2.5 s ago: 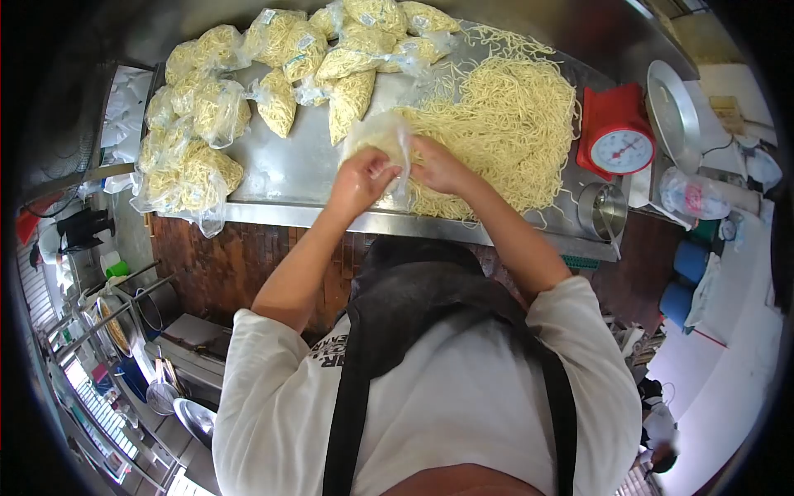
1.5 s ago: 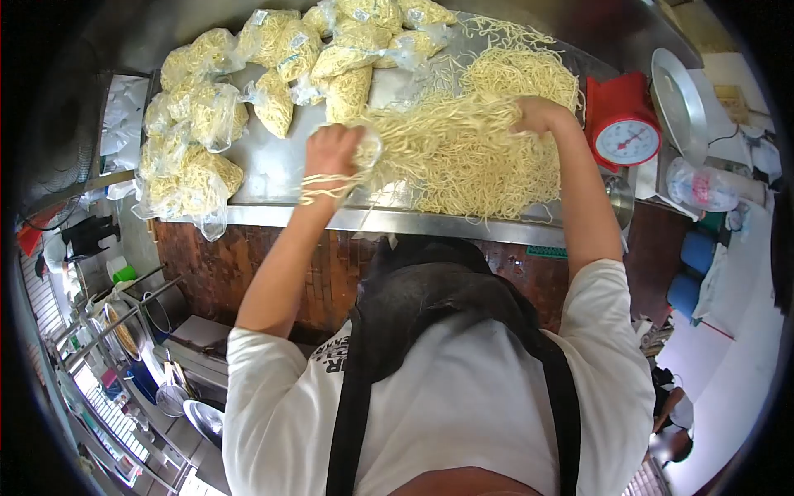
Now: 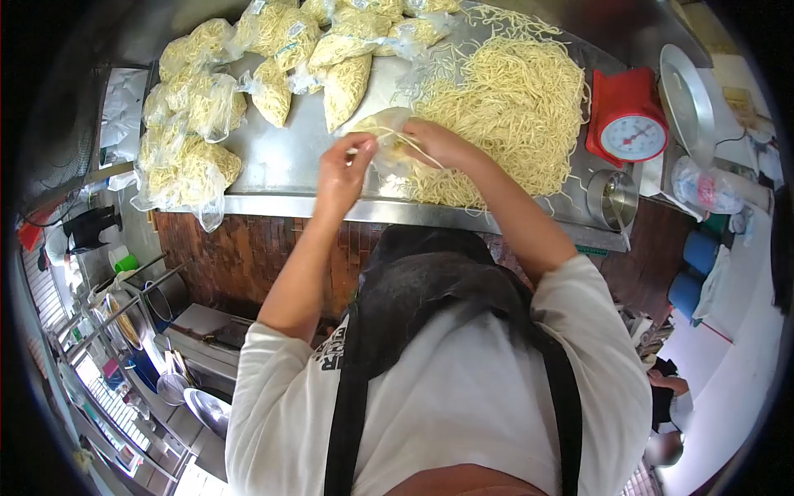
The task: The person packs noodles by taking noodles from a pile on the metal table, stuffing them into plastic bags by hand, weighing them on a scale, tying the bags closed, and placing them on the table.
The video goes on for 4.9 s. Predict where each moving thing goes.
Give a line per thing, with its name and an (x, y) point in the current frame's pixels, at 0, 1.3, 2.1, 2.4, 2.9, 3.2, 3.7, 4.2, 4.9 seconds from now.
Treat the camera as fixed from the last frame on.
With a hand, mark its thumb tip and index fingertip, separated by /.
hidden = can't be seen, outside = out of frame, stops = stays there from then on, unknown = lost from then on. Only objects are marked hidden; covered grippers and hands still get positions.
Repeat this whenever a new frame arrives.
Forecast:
clear plastic noodle bag: (386, 136) (349, 160) (367, 132) (376, 130) (381, 124) (382, 137) (375, 153) (374, 147) (365, 162)
handful of yellow noodles: (390, 139) (385, 139) (384, 135) (375, 136) (418, 117) (480, 97) (555, 44) hidden hidden
left hand: (373, 151)/(367, 132) (364, 164)/(362, 138) (392, 146)/(390, 145) (350, 128)/(359, 129) (408, 137)/(403, 117) (389, 151)/(383, 145) (375, 168)/(365, 161) (406, 159)/(406, 152) (339, 167)/(333, 154)
right hand: (406, 151)/(400, 145) (537, 90)/(541, 75) (405, 154)/(397, 135) (379, 154)/(377, 124) (425, 113)/(417, 104) (502, 59)/(502, 57) (540, 44)/(541, 19) (425, 143)/(424, 142) (381, 131)/(372, 110)

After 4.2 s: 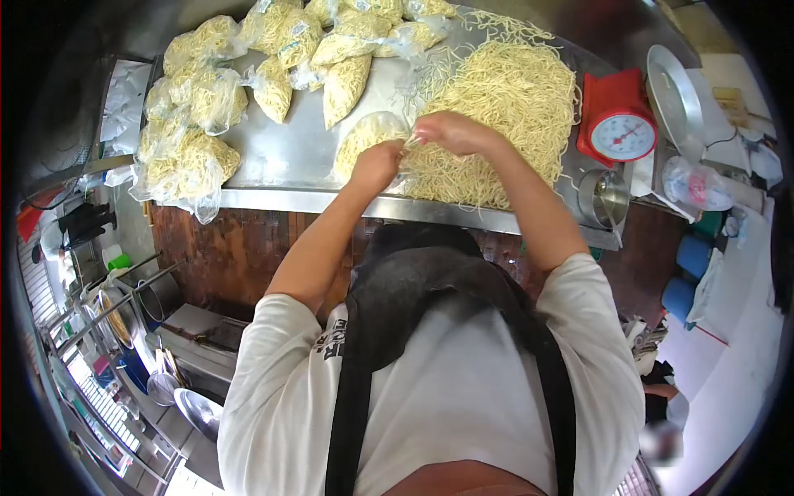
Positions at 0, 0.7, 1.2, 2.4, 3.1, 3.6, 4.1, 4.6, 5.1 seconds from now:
clear plastic noodle bag: (371, 141) (363, 154) (479, 126) (718, 160) (703, 143) (722, 156) (714, 158) (726, 184) (539, 204)
left hand: (402, 154)/(402, 147) (338, 155)/(333, 143) (406, 86)/(417, 78) (732, 117)/(728, 108) (709, 121)/(705, 106) (729, 130)/(717, 114) (728, 129)/(723, 100) (734, 130)/(728, 122) (510, 171)/(511, 177)
right hand: (420, 138)/(419, 137) (379, 126)/(370, 105) (573, 123)/(564, 92) (730, 190)/(735, 171) (712, 131)/(706, 115) (713, 181)/(712, 171) (745, 170)/(763, 182) (769, 204)/(769, 187) (578, 201)/(578, 180)

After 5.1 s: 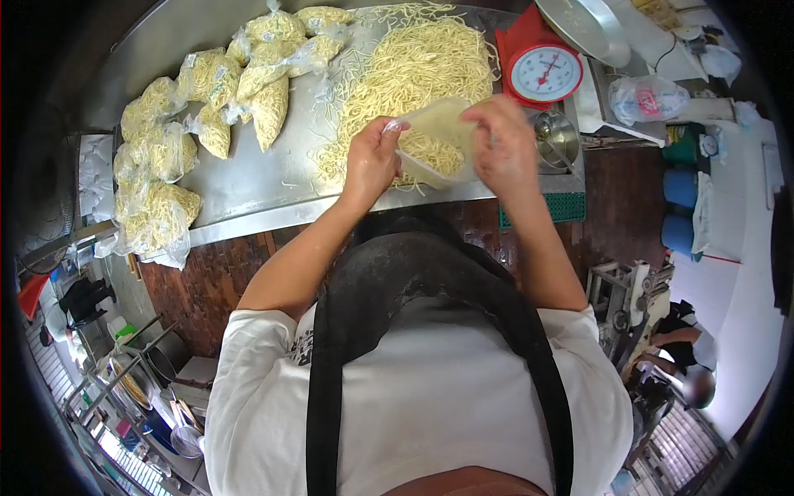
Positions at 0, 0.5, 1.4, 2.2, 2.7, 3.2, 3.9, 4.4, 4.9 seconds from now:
clear plastic noodle bag: (437, 145) (420, 160) hidden (410, 122) (400, 108) (373, 133) (351, 126) (328, 142) (354, 146)
small clump of noodle strands: hidden hidden hidden (422, 46) (335, 9) outside hidden hidden hidden
left hand: (398, 126)/(407, 133) (383, 142)/(396, 142) unknown
right hand: (472, 126)/(463, 107) (407, 157)/(401, 142) unknown

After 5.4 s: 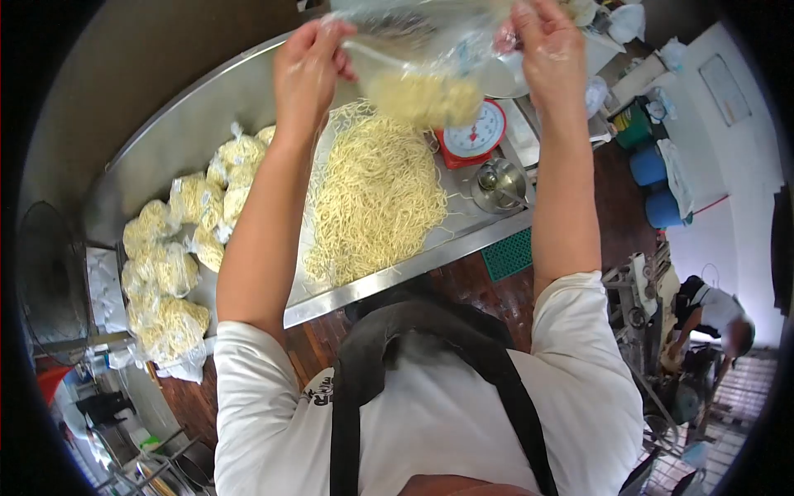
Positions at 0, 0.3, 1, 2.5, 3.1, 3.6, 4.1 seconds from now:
clear plastic noodle bag: (419, 74) (496, 70) (503, 62) (320, 239) (316, 258) (317, 244) (331, 248)
left hand: (334, 21)/(353, 34) (434, 35)/(441, 51) (470, 42)/(454, 39) (313, 219)/(320, 217) (341, 263)/(334, 244) (321, 245)/(334, 251) (329, 261)/(333, 252)
right hand: (501, 8)/outside (482, 169)/(494, 137) (503, 211)/(495, 199) (329, 263)/(329, 238) (326, 253)/(319, 246) (346, 277)/(343, 272) (334, 245)/(331, 234)

